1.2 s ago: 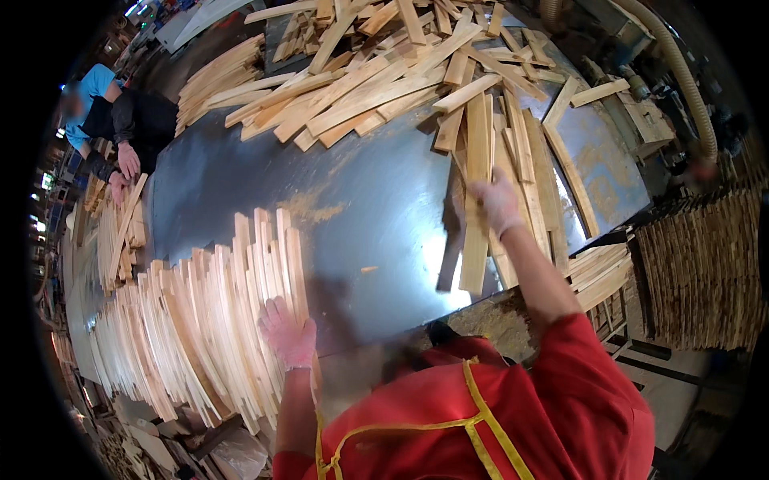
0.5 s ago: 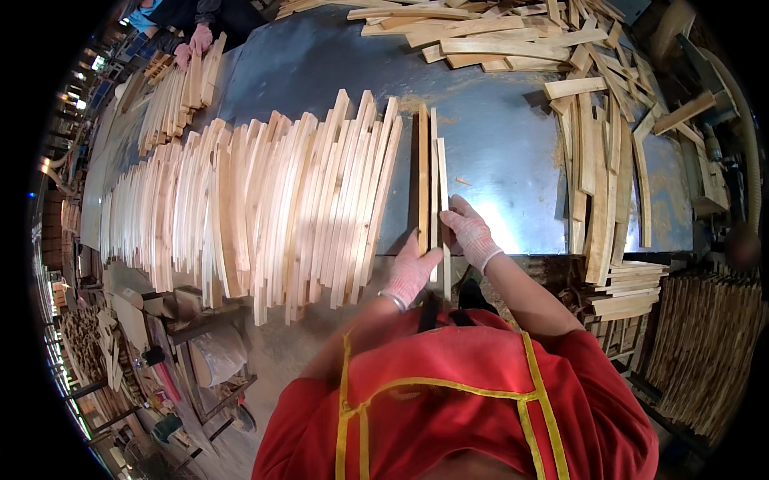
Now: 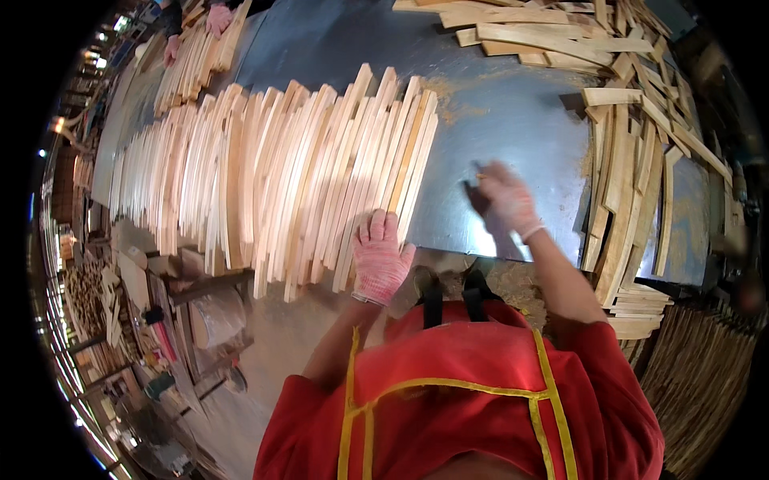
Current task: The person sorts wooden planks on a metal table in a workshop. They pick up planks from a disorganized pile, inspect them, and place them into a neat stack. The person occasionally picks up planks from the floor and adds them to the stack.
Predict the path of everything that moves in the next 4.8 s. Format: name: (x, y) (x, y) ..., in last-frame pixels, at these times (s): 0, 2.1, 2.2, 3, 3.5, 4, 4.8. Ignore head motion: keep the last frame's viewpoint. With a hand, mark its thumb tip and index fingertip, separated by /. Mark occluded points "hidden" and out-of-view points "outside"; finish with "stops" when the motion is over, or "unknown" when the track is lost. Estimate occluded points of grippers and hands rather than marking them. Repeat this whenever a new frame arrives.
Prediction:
pair of pale planks: hidden (433, 185) (430, 186) (430, 158) stops
flat wooden plank: hidden hidden hidden (557, 176) (612, 144) stops
short pale plank: hidden (616, 123) (616, 123) (616, 123) (621, 124) (554, 193) hidden
bundle of long planks: hidden hidden hidden (629, 188) (629, 188) (629, 188) (598, 187)
left hand: (410, 247)/(394, 214) (416, 265)/(415, 247) (424, 252)/(425, 235) (409, 210)/(396, 172) (399, 210)/(383, 170) stops
right hand: (490, 181)/(489, 166) (433, 208)/(438, 186) (431, 209)/(438, 184) (526, 218)/(532, 202) (606, 113)/(624, 116) (528, 232)/(521, 224) (585, 186)/(612, 162)

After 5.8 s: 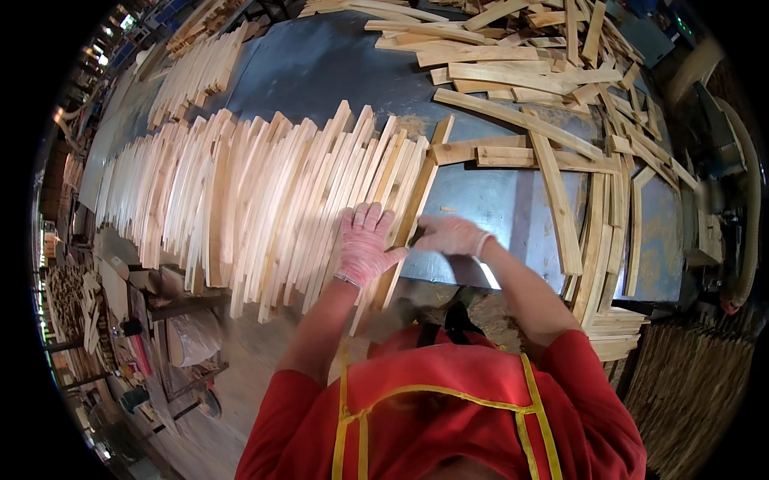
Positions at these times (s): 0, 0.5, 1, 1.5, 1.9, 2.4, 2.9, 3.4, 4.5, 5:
bundle of long planks: (404, 226) (409, 209) (400, 204) (403, 203) (406, 205) (400, 202) (400, 202) (446, 221) (391, 204) (391, 204)
long wooden plank: (556, 198) (549, 167) (516, 270) (444, 255) (457, 222) (417, 199) (418, 199) (462, 226) (400, 207) (400, 207)
short wooden plank: (481, 149) (481, 149) (481, 149) (481, 149) (481, 149) (482, 157) (480, 174) (412, 212) hidden hidden
straight pale plank: (543, 160) (543, 160) (543, 160) (543, 160) (543, 160) (543, 160) (543, 160) (543, 160) (581, 216) (463, 221)
left hand: (402, 251)/(387, 213) (413, 253)/(393, 211) (393, 247)/(389, 219) (394, 250)/(393, 221) (399, 274)/(404, 249) (407, 265)/(397, 235) (399, 259)/(394, 232) (429, 283)/(428, 252) (376, 259)/(378, 233) (395, 259)/(384, 227)
right hand: (416, 242)/(419, 222) (560, 203)/(560, 171) (515, 261)/(533, 249) (428, 265)/(447, 245) (438, 255)/(459, 221) (477, 175)/(476, 149) (489, 193)/(498, 190) (444, 260)/(478, 230) (554, 220)/(556, 190) (451, 196)/(454, 197)

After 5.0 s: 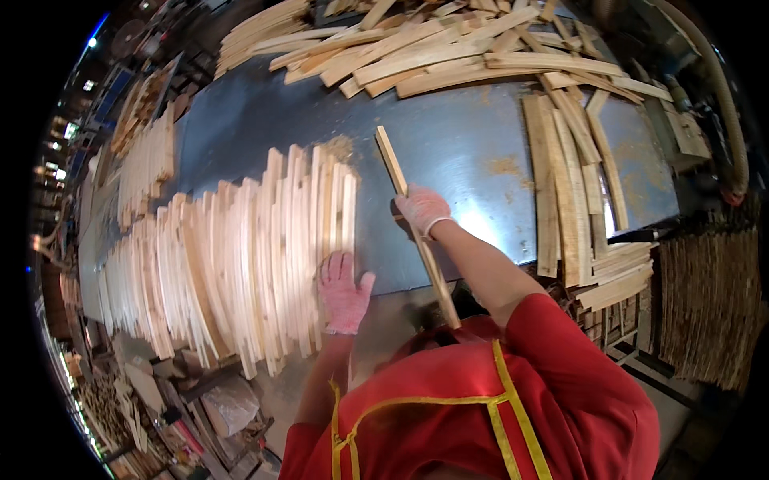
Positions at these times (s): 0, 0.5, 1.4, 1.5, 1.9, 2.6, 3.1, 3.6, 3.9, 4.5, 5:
flat wooden plank: (543, 182) (544, 181) (361, 225) (361, 225) hidden hidden hidden hidden hidden hidden hidden
straight pale plank: (415, 222) (351, 224) (351, 224) (351, 224) hidden hidden hidden hidden hidden hidden hidden
curved wooden plank: hidden hidden (563, 183) (563, 187) (557, 182) (444, 172) (190, 270) (203, 267) (199, 266) hidden hidden
wide reddish plank: (469, 78) (469, 78) (469, 78) (469, 78) (469, 78) (469, 78) (469, 78) (469, 78) (469, 78) (375, 179) (373, 196)
pair of narrow planks: hidden hidden hidden hidden hidden hidden hidden hidden (533, 168) (549, 171) (466, 176)
left hand: (369, 279)/(347, 253) (364, 275)/(355, 247) (367, 282)/(350, 249) (366, 282)/(350, 251) (366, 280)/(351, 251) (365, 268)/(349, 240) (192, 312)/(187, 309) (233, 292)/(202, 285) (214, 306)/(194, 293) (415, 192)/(399, 162) (481, 268)/(467, 256)
right hand: (398, 200)/(405, 199) (532, 177)/(544, 152) (538, 193)/(555, 172) (552, 208)/(570, 187) (555, 241)/(571, 221) (499, 295)/(488, 277) (461, 244)/(465, 217) (465, 293)/(470, 267) (444, 290)/(440, 276) (554, 143)/(568, 131) (476, 248)/(484, 224)

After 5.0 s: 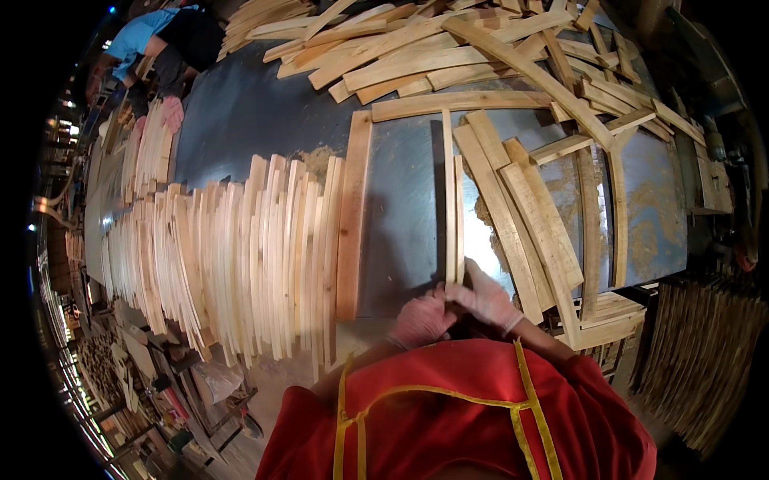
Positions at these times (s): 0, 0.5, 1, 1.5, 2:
wide reddish plank: (352, 216) (356, 211) (338, 251) (339, 260) (339, 260)
pair of narrow planks: (453, 210) (439, 239) (361, 254) (364, 247) (364, 247)
curved pale plank: (505, 216) (505, 216) (505, 216) (518, 188) (388, 245)
left hand: (453, 306)/(443, 289) (366, 272)/(369, 253) (365, 329)/(353, 299) (360, 331)/(348, 306) (312, 339)/(327, 336)
right hand: (449, 289)/(468, 258) (437, 265)/(447, 239) (358, 277)/(371, 247) (527, 232)/(529, 202) (375, 281)/(382, 264)

